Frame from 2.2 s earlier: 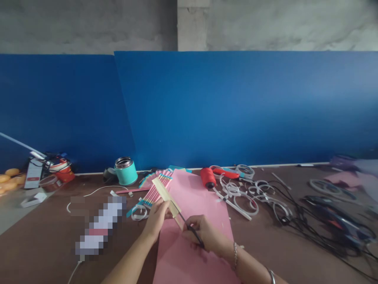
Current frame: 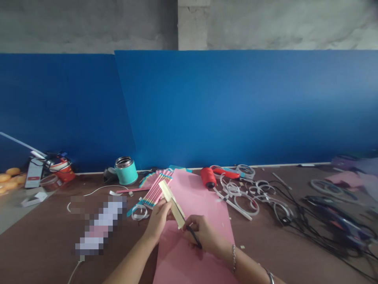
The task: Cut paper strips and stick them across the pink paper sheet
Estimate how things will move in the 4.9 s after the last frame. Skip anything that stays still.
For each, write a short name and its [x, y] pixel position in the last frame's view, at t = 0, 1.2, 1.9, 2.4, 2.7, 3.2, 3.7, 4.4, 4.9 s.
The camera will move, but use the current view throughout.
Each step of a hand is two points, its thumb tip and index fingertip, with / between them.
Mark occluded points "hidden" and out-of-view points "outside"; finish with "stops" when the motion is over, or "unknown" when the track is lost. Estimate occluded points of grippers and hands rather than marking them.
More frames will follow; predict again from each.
pale yellow paper strip: [172, 204] [174, 207] [175, 214] [176, 215] [178, 217] [179, 218] [180, 221] [181, 222] [182, 224]
right hand: [184, 236]/[183, 232] [184, 234]/[187, 228] [190, 240]/[186, 229] [189, 240]/[186, 228] [190, 237]/[186, 227] [192, 239]/[186, 227] [189, 237]/[186, 227] [190, 239]/[185, 229] [184, 235]/[185, 227]

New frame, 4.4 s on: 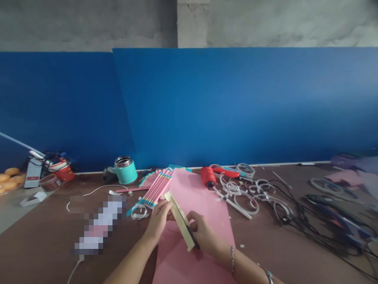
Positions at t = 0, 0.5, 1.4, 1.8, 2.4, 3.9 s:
black-handled scissors: [188, 226] [188, 226] [188, 225] [188, 224] [188, 224] [191, 218]
pale yellow paper strip: [180, 221] [182, 223] [182, 228] [183, 230] [185, 231] [174, 214]
left hand: [174, 202]/[173, 208] [176, 204]/[175, 211] [176, 206]/[175, 212] [177, 206]/[177, 212] [175, 202]/[177, 210] [165, 198]/[166, 208]
right hand: [189, 238]/[185, 228] [183, 234]/[185, 227] [181, 231]/[185, 226] [181, 233]/[186, 225] [181, 231]/[185, 226] [187, 229]/[185, 209]

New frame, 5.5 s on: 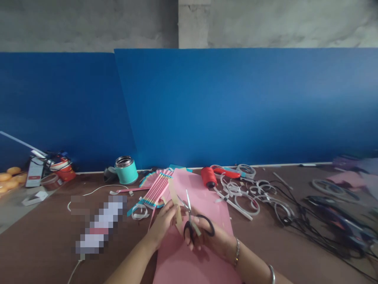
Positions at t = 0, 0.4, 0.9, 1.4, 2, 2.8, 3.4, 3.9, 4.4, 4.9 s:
black-handled scissors: [193, 219] [194, 214] [196, 213] [197, 213] [197, 213] [196, 214] [196, 213] [191, 223] [189, 231] [189, 231]
pale yellow paper strip: [176, 204] [167, 200] [171, 201] [166, 203] [162, 200] [166, 205] stops
pink and teal striped paper piece: [157, 190] [157, 190] [157, 190] [157, 190] [157, 190] [158, 187] [164, 190] [160, 193] stops
left hand: [179, 204]/[183, 202] [169, 200]/[169, 207] [170, 204]/[168, 213] [161, 199]/[163, 206] [158, 200]/[159, 204] [153, 200]/[158, 202] [159, 199]/[159, 210] [170, 199]/[170, 209] stops
right hand: [193, 216]/[181, 209] [189, 215]/[188, 211] [189, 214]/[191, 213] [190, 214]/[192, 213] [190, 215]/[190, 219] [189, 216]/[190, 220] [189, 217]/[190, 220] [187, 234]/[187, 230] [185, 244]/[185, 241] [186, 244]/[186, 242]

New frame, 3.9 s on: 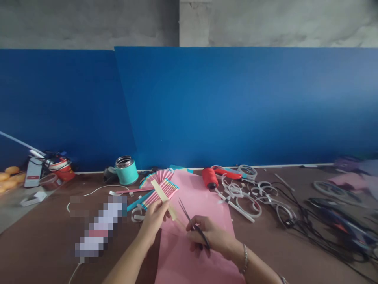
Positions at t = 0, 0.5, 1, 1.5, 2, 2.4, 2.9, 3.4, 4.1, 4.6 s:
black-handled scissors: [193, 225] [191, 233] stops
right hand: [189, 237]/[188, 232] [187, 247]/[186, 244] [188, 246]/[187, 245] [187, 247]/[187, 245] [189, 246]/[188, 245] [189, 246]/[188, 245] [190, 246]/[189, 245] [190, 243]/[189, 242] stops

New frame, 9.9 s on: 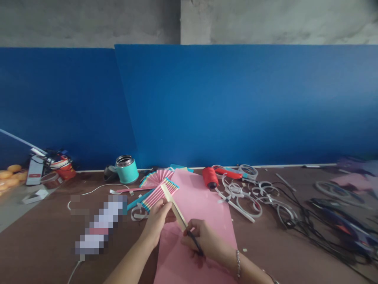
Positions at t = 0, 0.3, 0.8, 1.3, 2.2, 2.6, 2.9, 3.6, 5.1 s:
pale yellow paper strip: [175, 207] [175, 207] [175, 208] [176, 210] [177, 211] [178, 212] [177, 212] [178, 212] [179, 215]
right hand: [183, 242]/[185, 238] [184, 242]/[186, 239] [183, 241]/[186, 238] [184, 241]/[186, 237] [185, 241]/[185, 230] [183, 241]/[185, 232] [182, 239]/[184, 230] stops

